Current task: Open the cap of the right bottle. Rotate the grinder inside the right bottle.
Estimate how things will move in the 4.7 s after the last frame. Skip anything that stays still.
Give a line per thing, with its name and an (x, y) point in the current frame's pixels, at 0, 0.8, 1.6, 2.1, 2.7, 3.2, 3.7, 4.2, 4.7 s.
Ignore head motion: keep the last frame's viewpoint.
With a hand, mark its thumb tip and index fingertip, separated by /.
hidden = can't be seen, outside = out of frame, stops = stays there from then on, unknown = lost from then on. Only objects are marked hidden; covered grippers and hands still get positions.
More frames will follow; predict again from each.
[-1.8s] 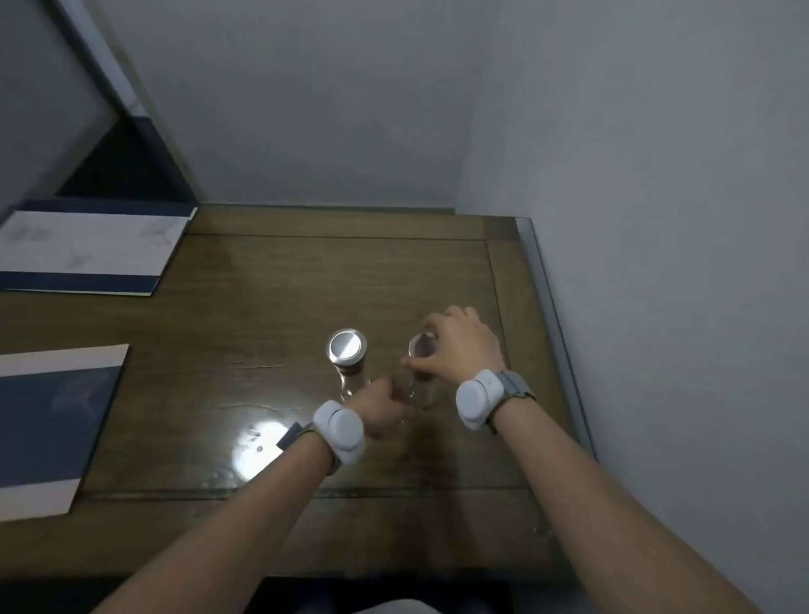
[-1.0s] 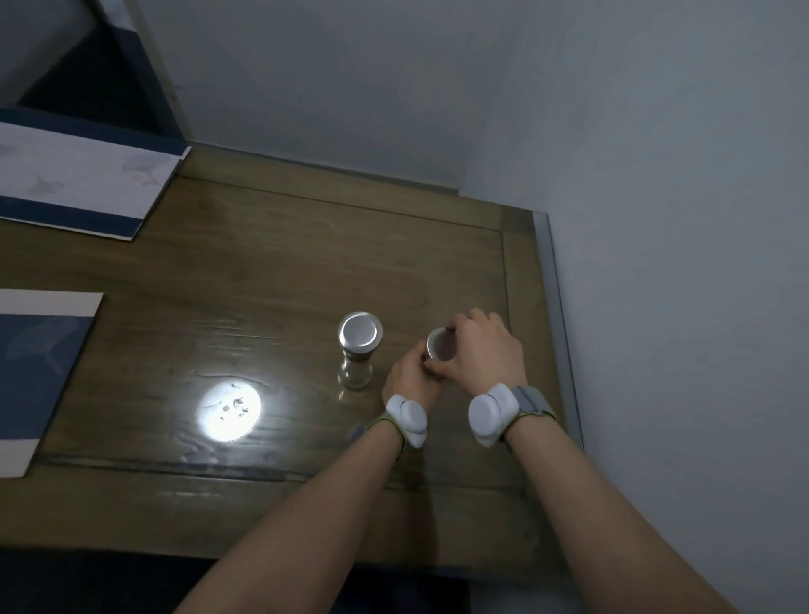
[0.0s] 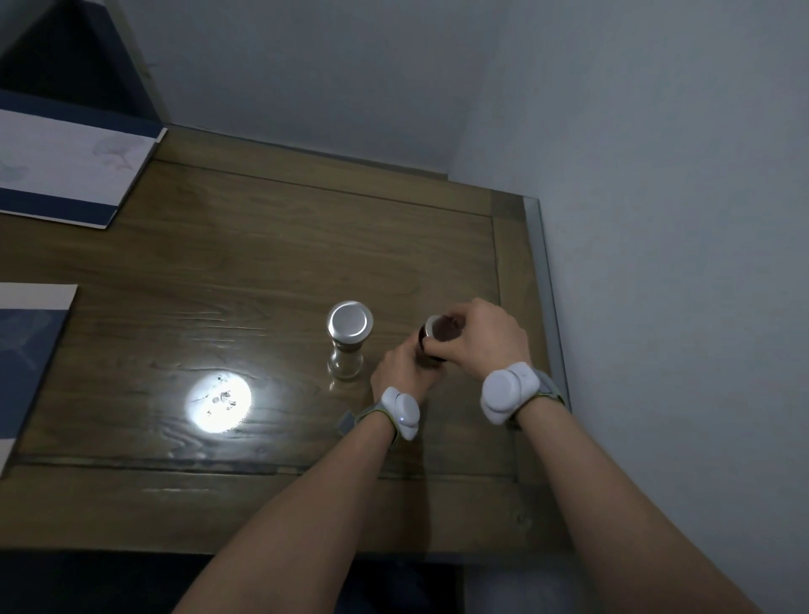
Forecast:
glass grinder bottle with black top: (430, 354) (433, 351) (428, 351) (437, 336) (466, 273) (463, 273) (471, 265) (466, 270) (449, 269)
round silver cap: (440, 330) (453, 388) (426, 425) stops
left hand: (437, 365)/(434, 353) (441, 369)/(430, 363) (444, 372)/(434, 363) (452, 356)/(447, 340) (485, 283)/(478, 263) (475, 275)/(466, 263) (482, 262)/(472, 259) (484, 302)/(474, 255) (478, 294)/(463, 275)
right hand: (420, 341)/(444, 333) (434, 398)/(459, 376) (416, 439)/(431, 410) (469, 339)/(478, 324) (477, 271)/(491, 262) (468, 260)/(494, 267) (475, 245)/(502, 260) (483, 270)/(479, 248) (464, 262)/(470, 252)

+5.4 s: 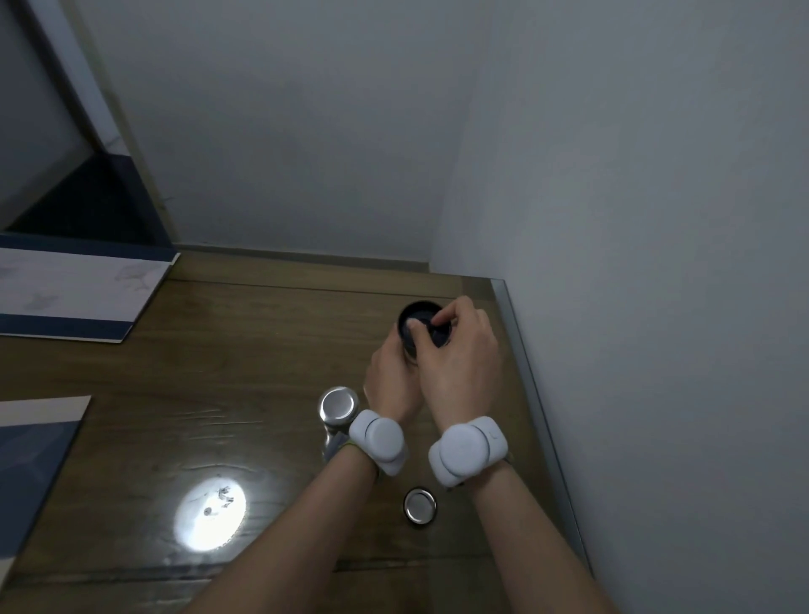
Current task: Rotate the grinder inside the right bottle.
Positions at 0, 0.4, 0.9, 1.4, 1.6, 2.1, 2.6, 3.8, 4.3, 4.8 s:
glass grinder bottle with black top: (418, 335) (413, 338) (418, 341) (422, 356) (424, 353) (429, 351) (431, 349) (431, 326) (422, 335) (428, 336)
left hand: (429, 336)/(423, 341) (434, 350)/(419, 331) (438, 366)/(430, 329) (440, 378)/(432, 352) (436, 373)/(428, 344) (440, 367)/(430, 340) (441, 351)/(433, 337) (438, 335)/(437, 336) (445, 342)/(435, 322) (441, 360)/(439, 324)
right hand: (416, 318)/(438, 323) (411, 335)/(419, 314) (424, 341)/(419, 326) (426, 353)/(437, 347) (424, 352)/(435, 343) (422, 345)/(447, 347) (425, 338)/(446, 350) (431, 329)/(446, 323) (425, 339)/(437, 325) (439, 338)/(431, 324)

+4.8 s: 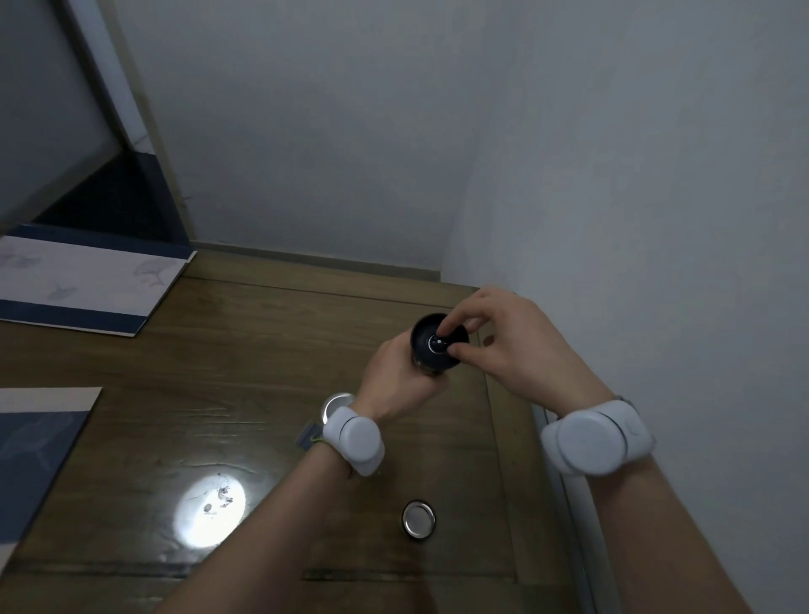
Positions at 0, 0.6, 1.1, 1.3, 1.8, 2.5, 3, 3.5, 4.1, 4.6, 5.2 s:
glass grinder bottle with black top: (436, 348) (438, 362) (435, 359) (427, 349) (420, 345) (421, 342) (421, 341) (425, 335) (418, 330) (426, 335) (421, 337)
left hand: (448, 373)/(447, 336) (437, 404)/(453, 365) (439, 395)/(448, 361) (443, 376)/(445, 347) (431, 352)/(422, 344) (447, 343)/(420, 327) (436, 336)/(421, 329) (433, 332)/(425, 319) (435, 330)/(420, 310) (435, 358)/(439, 324) (444, 348)/(434, 319)
right hand: (446, 351)/(439, 337) (446, 358)/(431, 347) (438, 354)/(429, 343) (430, 346)/(425, 335) (430, 342)/(429, 329) (425, 344)/(429, 325) (419, 342)/(432, 329) (422, 327)/(440, 325) (421, 339)/(436, 329) (432, 341)/(421, 318) (423, 339)/(427, 328)

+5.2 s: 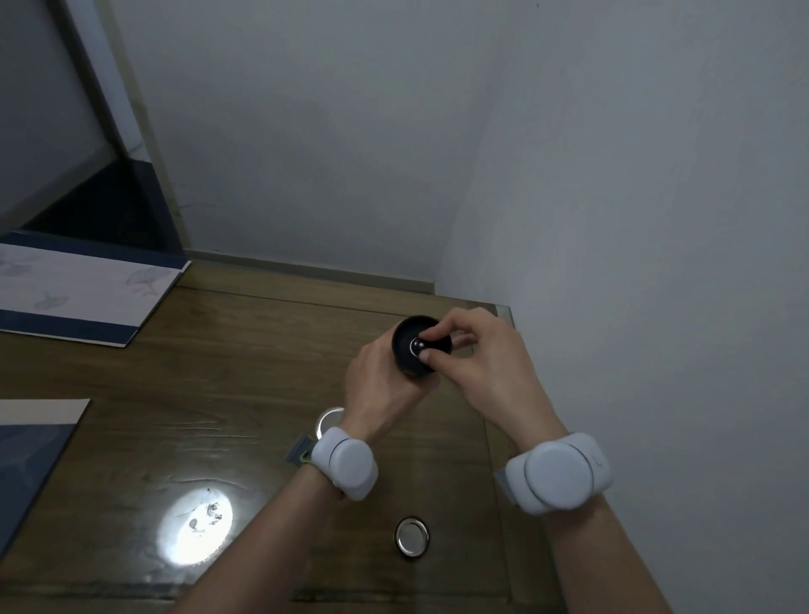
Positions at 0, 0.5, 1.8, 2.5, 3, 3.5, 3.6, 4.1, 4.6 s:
glass grinder bottle with black top: (417, 352) (418, 348) (415, 358) (417, 362) (414, 361) (427, 374) (426, 374) (429, 381) (427, 438)
left hand: (440, 363)/(430, 334) (435, 351)/(425, 331) (427, 358)/(421, 337) (430, 359)/(419, 351) (436, 368)/(427, 347) (438, 385)/(434, 357) (437, 382)/(432, 354) (437, 377)/(432, 356) (432, 445)/(434, 423)
right hand: (419, 355)/(424, 345) (421, 350)/(433, 343) (417, 355)/(429, 346) (415, 357)/(433, 356) (424, 366)/(432, 354) (427, 372)/(440, 364) (425, 370)/(439, 363) (430, 376)/(442, 368) (404, 452)/(431, 399)

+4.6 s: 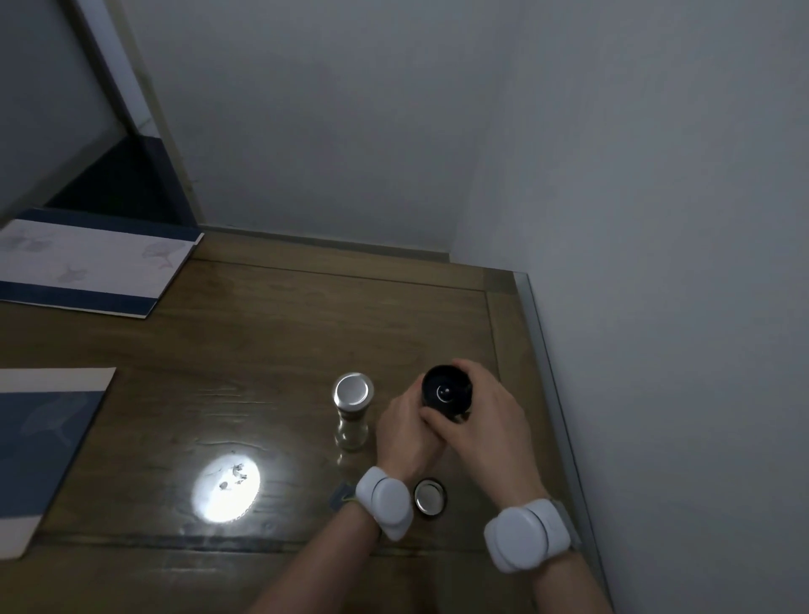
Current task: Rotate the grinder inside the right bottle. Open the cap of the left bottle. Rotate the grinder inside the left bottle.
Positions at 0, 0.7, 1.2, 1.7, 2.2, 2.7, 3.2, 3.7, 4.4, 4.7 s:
glass grinder bottle with black top: (445, 398) (432, 412) (425, 414) (422, 410) (429, 413) stops
glass grinder bottle with black top: (353, 420) (353, 420) (341, 417) (327, 413) (316, 416) (323, 408) (334, 408) (342, 408) (344, 416) (344, 379)
round silver cap: (353, 391) (353, 391) (347, 390) (340, 391) (330, 393) (347, 387) (372, 479) (372, 499) (375, 511) (380, 517)
left hand: (449, 409)/(451, 387) (361, 466)/(354, 462) (371, 431)/(344, 400) (362, 415)/(349, 389) (347, 422)/(349, 386) (359, 424)/(353, 395) (359, 429)/(353, 405) (360, 428)/(350, 408) (368, 438)/(358, 422) (371, 401)/(377, 367)
right hand: (421, 415)/(448, 362) (418, 422)/(436, 387) (412, 422)/(431, 391) (404, 410)/(437, 374) (328, 410)/(355, 381) (337, 402)/(360, 388) (353, 502)/(384, 460) (353, 519)/(379, 477) (363, 503)/(378, 475) (378, 384)/(383, 365)

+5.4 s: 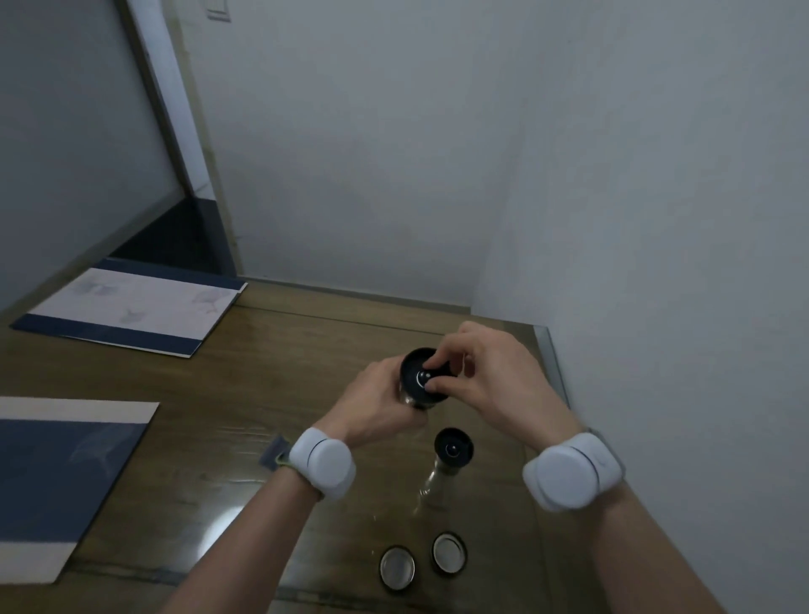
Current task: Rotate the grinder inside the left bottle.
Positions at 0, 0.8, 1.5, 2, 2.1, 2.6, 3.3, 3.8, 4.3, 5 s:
glass grinder bottle with black top: (421, 384) (471, 374) (473, 384) (486, 385) (488, 381) (482, 371) (484, 377) (482, 378) (476, 368) (464, 366)
left hand: (425, 420)/(436, 383) (494, 388)/(484, 355) (486, 415)/(481, 368) (499, 414)/(494, 367) (502, 408)/(496, 361) (496, 397)/(488, 351) (500, 405)/(496, 360) (492, 406)/(490, 361) (504, 384)/(485, 351) (479, 395)/(476, 352)
right hand: (423, 384)/(429, 370) (463, 363)/(498, 364) (489, 382)/(490, 364) (484, 378)/(491, 361) (482, 371)/(490, 355) (501, 371)/(498, 352) (505, 372)/(506, 366) (497, 377)/(502, 361) (481, 361)/(498, 353) (488, 355)/(481, 344)

